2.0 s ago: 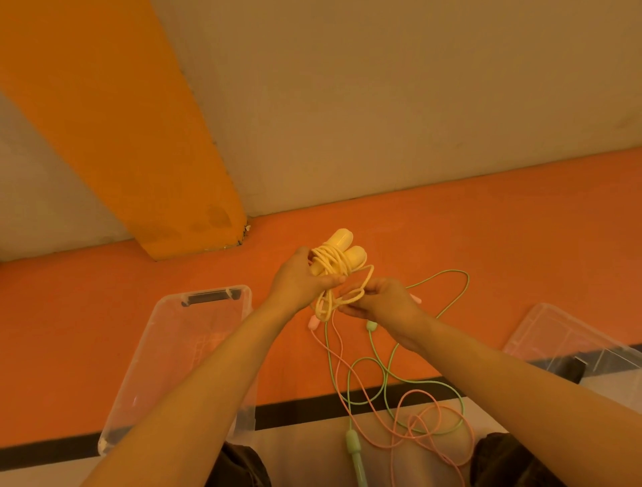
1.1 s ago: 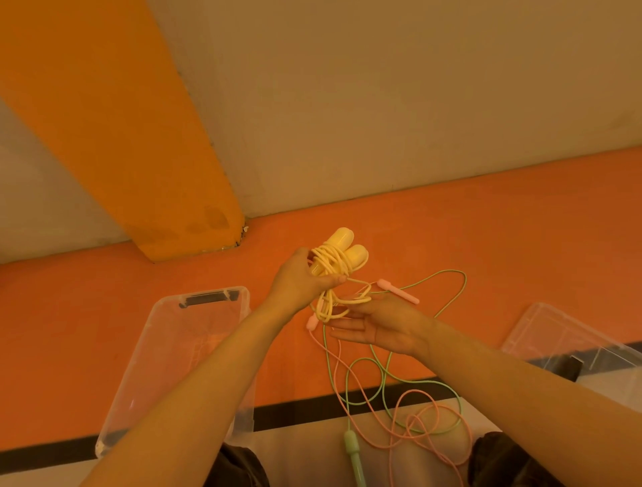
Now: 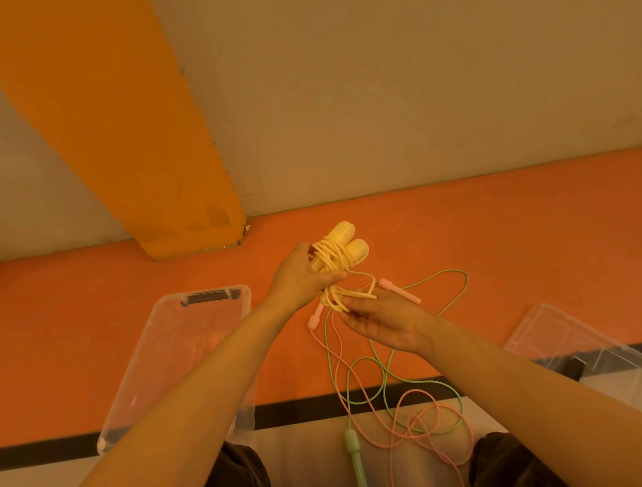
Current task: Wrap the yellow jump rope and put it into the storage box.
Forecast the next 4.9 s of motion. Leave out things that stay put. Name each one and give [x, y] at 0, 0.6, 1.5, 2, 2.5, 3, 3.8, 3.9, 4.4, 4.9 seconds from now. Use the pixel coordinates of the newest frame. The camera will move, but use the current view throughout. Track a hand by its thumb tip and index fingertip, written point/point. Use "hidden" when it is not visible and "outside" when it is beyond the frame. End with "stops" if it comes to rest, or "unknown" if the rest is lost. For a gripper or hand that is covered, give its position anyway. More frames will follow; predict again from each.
yellow jump rope: [335, 259] [337, 257] [334, 255] [334, 253] [328, 247] [335, 248] [318, 237] [321, 237] [329, 239] [330, 238]
left hand: [346, 273]/[320, 250] [349, 273]/[323, 249] [347, 271]/[319, 246] [349, 270]/[320, 245] [340, 260]/[315, 242] [347, 260]/[323, 241] [331, 250]/[307, 236] [335, 252]/[310, 237] [341, 254]/[318, 239] [344, 251]/[318, 236]
right hand: [339, 302]/[330, 294] [336, 302]/[334, 292] [339, 296]/[332, 286] [345, 313]/[337, 294] [367, 299]/[367, 284] [378, 301]/[383, 295] [381, 283]/[377, 274] [375, 289]/[368, 278] [360, 290]/[350, 298] [343, 314]/[347, 309]

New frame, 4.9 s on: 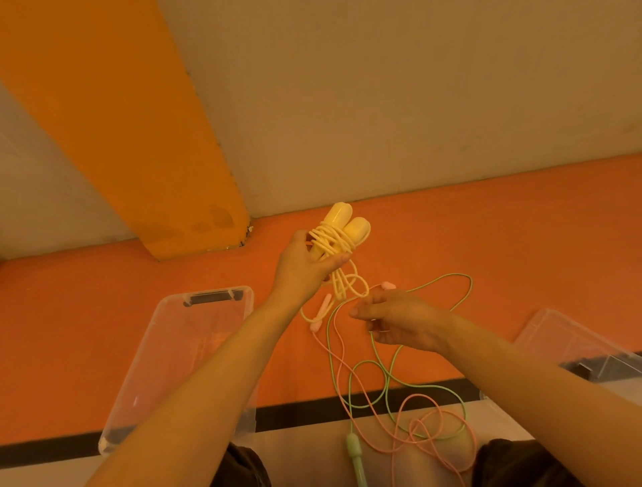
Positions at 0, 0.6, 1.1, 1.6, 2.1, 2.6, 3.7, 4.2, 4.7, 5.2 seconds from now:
yellow jump rope: [334, 240] [324, 231] [322, 230] [299, 220] [298, 219] [330, 229] [336, 235] [343, 235] [353, 265] [376, 315]
left hand: [348, 253]/[322, 238] [339, 243]/[314, 231] [336, 238]/[312, 225] [315, 228]/[289, 219] [316, 228]/[288, 218] [347, 242]/[321, 223] [346, 253]/[327, 227] [346, 262]/[333, 225] [345, 296]/[351, 252] [367, 340]/[367, 307]
right hand: [346, 316]/[351, 311] [342, 292]/[344, 291] [351, 284]/[348, 295] [357, 327]/[360, 324] [384, 280]/[383, 280] [393, 250]/[390, 256] [450, 220]/[444, 223] [459, 245]/[449, 243] [461, 237]/[453, 238] [397, 227]/[383, 233]

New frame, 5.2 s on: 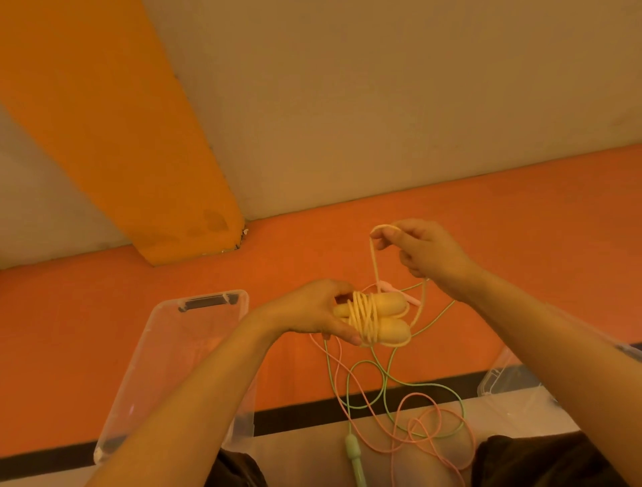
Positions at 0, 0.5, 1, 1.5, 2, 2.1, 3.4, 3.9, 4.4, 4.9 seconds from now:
yellow jump rope: [368, 316] [355, 285] [330, 253] [318, 245] [325, 245] [325, 244] [327, 238] [323, 238] [327, 245] [333, 242]
left hand: [359, 342]/[360, 308] [358, 305]/[340, 249] [340, 263]/[308, 225] [327, 256]/[301, 239] [332, 255]/[308, 233] [333, 256]/[308, 233] [337, 252]/[313, 216] [334, 249]/[310, 216] [337, 257]/[315, 221] [339, 257]/[318, 219]
right hand: [386, 227]/[373, 234] [363, 248]/[359, 261] [359, 268]/[350, 277] [384, 243]/[373, 254] [363, 291]/[372, 303] [366, 292]/[373, 303] [361, 298]/[369, 299] [362, 272]/[366, 281] [374, 287]/[363, 292] [375, 279]/[376, 276]

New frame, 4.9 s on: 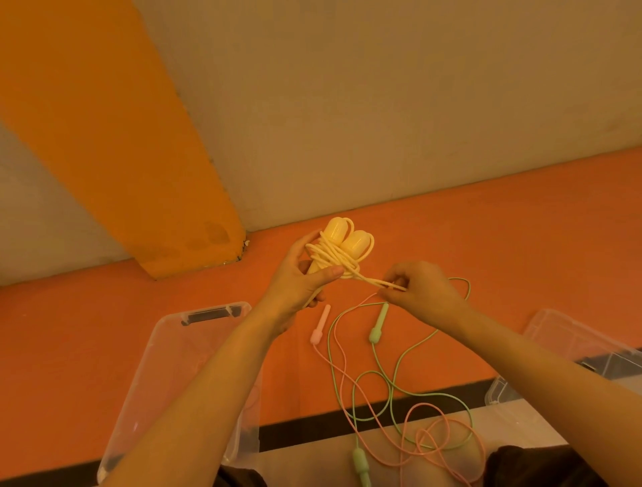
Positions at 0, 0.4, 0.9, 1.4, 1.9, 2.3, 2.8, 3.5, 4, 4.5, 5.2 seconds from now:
yellow jump rope: [336, 253] [340, 258] [348, 262] [351, 268] [361, 276] [356, 266] [361, 266] [367, 270] [368, 275] [367, 277] [349, 253]
left hand: [343, 269]/[321, 231] [346, 275]/[328, 234] [352, 280]/[337, 235] [356, 287]/[341, 239] [364, 299]/[354, 245] [362, 291]/[347, 235] [367, 292]/[352, 235] [370, 294]/[356, 239] [370, 301]/[358, 243] [371, 306]/[360, 246] [361, 275]/[334, 232]
right hand: [379, 290]/[379, 286] [377, 286]/[378, 284] [381, 280]/[392, 282] [395, 270]/[386, 257] [397, 264]/[395, 265] [393, 254]/[388, 253] [389, 248]/[374, 243] [383, 248]/[380, 240] [384, 254]/[380, 239] [381, 257]/[367, 241] [369, 252]/[360, 255]

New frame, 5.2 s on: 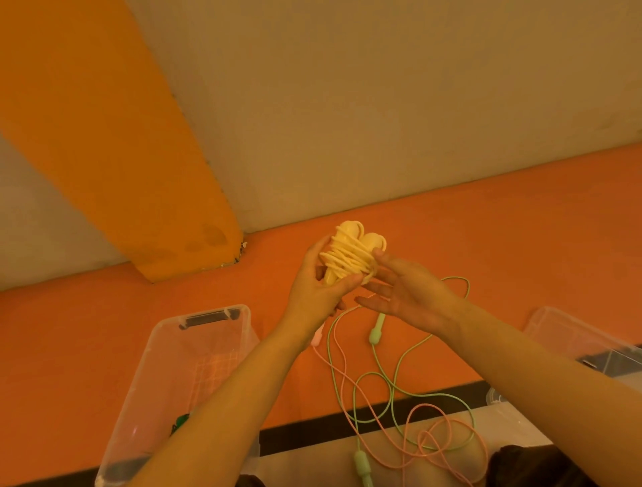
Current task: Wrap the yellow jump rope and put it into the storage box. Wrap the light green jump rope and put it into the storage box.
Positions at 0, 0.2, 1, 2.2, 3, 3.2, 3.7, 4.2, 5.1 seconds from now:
yellow jump rope: [349, 255] [349, 255] [246, 304] [223, 413] [228, 421] [227, 421] [230, 430] [225, 435] [231, 436]
left hand: [362, 276]/[333, 233] [362, 273]/[326, 239] [226, 306]/[218, 284] [202, 414]/[200, 396] [201, 407]/[206, 395] [199, 408]/[204, 394] [209, 415]/[216, 406] [198, 413]/[204, 399] [235, 339]/[240, 321]
right hand: [369, 253]/[360, 256] [360, 262]/[353, 263] [241, 304]/[247, 298] [217, 408]/[216, 407] [218, 408]/[215, 410] [221, 404]/[219, 403] unknown

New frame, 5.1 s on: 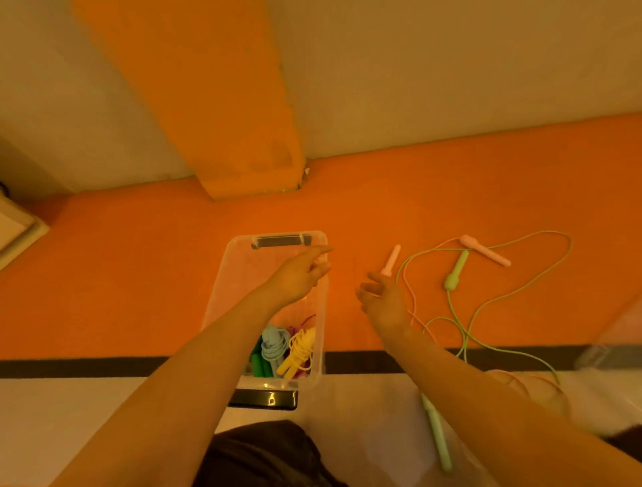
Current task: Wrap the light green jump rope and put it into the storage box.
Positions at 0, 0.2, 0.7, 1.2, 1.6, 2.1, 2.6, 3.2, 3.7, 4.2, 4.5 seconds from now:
light green jump rope: [465, 332] [465, 332] [465, 332] [465, 332] [465, 332] [463, 330] [463, 322] [459, 319] [460, 315] [461, 314] [474, 308]
pink jump rope: [426, 329] [426, 329] [426, 329] [426, 329] [426, 329] [426, 329] [455, 330] [452, 325] [453, 312] [453, 310] [463, 291]
left hand: [329, 262]/[331, 245] [374, 271]/[372, 252] [428, 307]/[422, 290] [404, 301]/[405, 302] [415, 356]/[411, 355] [429, 373]/[423, 371] [427, 313]/[419, 311] [427, 314]/[425, 311] [408, 338]/[405, 329] [406, 329]/[405, 316] [408, 309]/[414, 296]
right hand: [356, 288]/[365, 272] [423, 291]/[433, 275] [492, 321]/[499, 309] [459, 319]/[463, 310] [453, 335]/[457, 328] [452, 339]/[455, 335] [440, 348]/[442, 342] [424, 335]/[437, 338] [440, 326]/[440, 325] [436, 332]/[432, 318] [440, 312]/[435, 286]

